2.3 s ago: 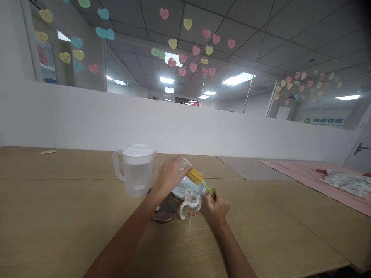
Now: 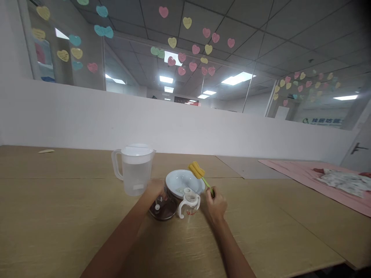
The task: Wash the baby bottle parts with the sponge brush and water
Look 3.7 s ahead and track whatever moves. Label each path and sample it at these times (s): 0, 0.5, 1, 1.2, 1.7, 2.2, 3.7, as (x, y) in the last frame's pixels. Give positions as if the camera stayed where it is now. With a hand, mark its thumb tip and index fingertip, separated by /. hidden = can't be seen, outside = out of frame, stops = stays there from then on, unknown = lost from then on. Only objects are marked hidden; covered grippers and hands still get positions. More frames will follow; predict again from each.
clear silicone nipple: hidden hidden hidden (182, 188) (180, 168) (186, 165) (172, 166)
left hand: (165, 200)/(164, 191) (169, 187)/(172, 181) unknown

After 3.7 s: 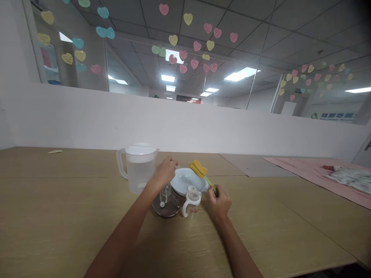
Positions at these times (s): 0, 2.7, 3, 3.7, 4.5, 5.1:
yellow sponge brush with green handle: (206, 178) (202, 179) (201, 178) (201, 179) (195, 184) (205, 178)
white screw collar ring: (191, 188) hidden (190, 188) (185, 171) (190, 165) (174, 169)
clear silicone nipple: (175, 164) hidden hidden (166, 197) stops
right hand: (211, 187)/(211, 191) (208, 187)/(208, 191) (207, 187)/(207, 192) (208, 188)/(207, 192) (203, 191)/(204, 192) (210, 188)/(210, 190)

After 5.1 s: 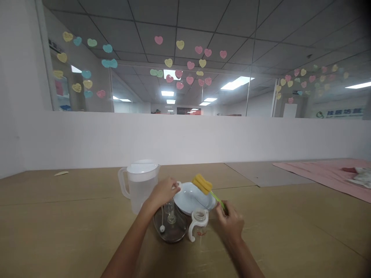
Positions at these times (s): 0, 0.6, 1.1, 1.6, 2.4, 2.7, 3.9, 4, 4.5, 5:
yellow sponge brush with green handle: (212, 193) (212, 193) (210, 194) (209, 193) (212, 193) (216, 191) (204, 198) (205, 203) (220, 188) (217, 191)
clear baby bottle with white handles: (199, 224) (199, 224) (199, 224) (199, 224) (206, 227) (201, 206) (185, 187) (190, 190) (182, 184) (218, 226)
white screw collar ring: (177, 185) (174, 215) (174, 220) stops
left hand: (179, 189)/(178, 191) (178, 216)/(175, 214) (175, 220)/(175, 212) (180, 203)/(179, 205) (211, 240)/(210, 220) (207, 214)/(204, 191) (190, 194)/(199, 191) (194, 197)/(203, 194) (185, 188)/(188, 178) (226, 233)/(227, 207)
right hand: (219, 204)/(220, 206) (219, 204)/(221, 208) (218, 205)/(219, 209) (218, 205)/(219, 209) (220, 205)/(220, 209) (224, 204)/(223, 208) (210, 205)/(215, 205) (210, 206)/(214, 205) (229, 202)/(229, 202) (222, 212)/(223, 208)

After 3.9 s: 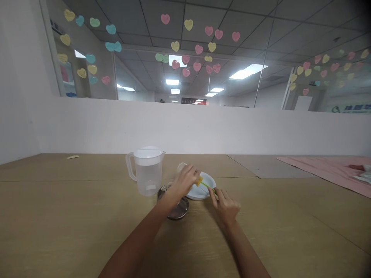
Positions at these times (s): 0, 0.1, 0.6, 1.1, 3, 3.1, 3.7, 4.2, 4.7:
yellow sponge brush with green handle: (204, 184) (205, 187) (220, 176) (218, 179) hidden hidden hidden hidden hidden
clear baby bottle with white handles: (187, 173) (191, 176) (184, 170) (216, 207) (205, 218) stops
weighted straw with clear disc: (165, 203) (165, 203) (165, 203) (165, 203) (165, 204) (166, 202) (188, 169) (188, 158) (184, 157)
left hand: (192, 179)/(200, 176) (195, 182)/(204, 179) (187, 174)/(190, 164) (222, 212)/(225, 192) (179, 195)/(175, 195) (174, 197)/(173, 193) (179, 174)/(185, 175) (187, 169)/(190, 172) (181, 169)/(187, 172)
right hand: (210, 190)/(214, 190) (209, 190)/(213, 190) (228, 188)/(227, 189) (220, 197)/(221, 193) (206, 194)/(204, 197) (205, 195)/(204, 198) (207, 190)/(202, 190) (205, 192)/(201, 193) (205, 196)/(204, 195)

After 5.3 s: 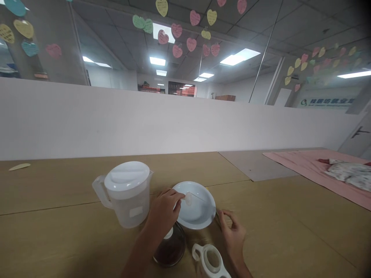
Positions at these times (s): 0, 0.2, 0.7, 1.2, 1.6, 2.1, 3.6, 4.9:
weighted straw with clear disc: (188, 198) (185, 195) (183, 189) (185, 191) (186, 189) (192, 192) (203, 205) (220, 200)
thin wire straw brush: (206, 205) (207, 202) (216, 187) (212, 187) (209, 187) (200, 190) (207, 207) hidden
left hand: (178, 201)/(186, 197) (176, 198)/(183, 196) (178, 193)/(182, 196) (180, 193)/(183, 196) (183, 192)/(187, 191) (190, 194)/(195, 195) (198, 204)/(208, 200) (205, 203)/(210, 199)
right hand: (219, 211)/(218, 212) (226, 197)/(228, 196) (250, 184)/(251, 183) (232, 187)/(233, 185) (225, 190)/(225, 187) (208, 195)/(204, 192) (214, 213)/(208, 215) unknown

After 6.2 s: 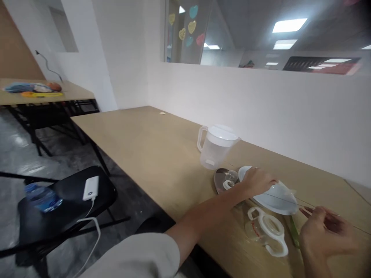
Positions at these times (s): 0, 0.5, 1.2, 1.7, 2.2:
weighted straw with clear disc: (288, 193) (293, 199) (273, 189) (304, 178) (300, 195)
thin wire straw brush: (303, 206) hidden hidden (296, 195) hidden
left hand: (277, 182)/(277, 182) (281, 187)/(281, 187) (270, 184)/(272, 187) (293, 172)/(296, 174) (294, 194)/(300, 197)

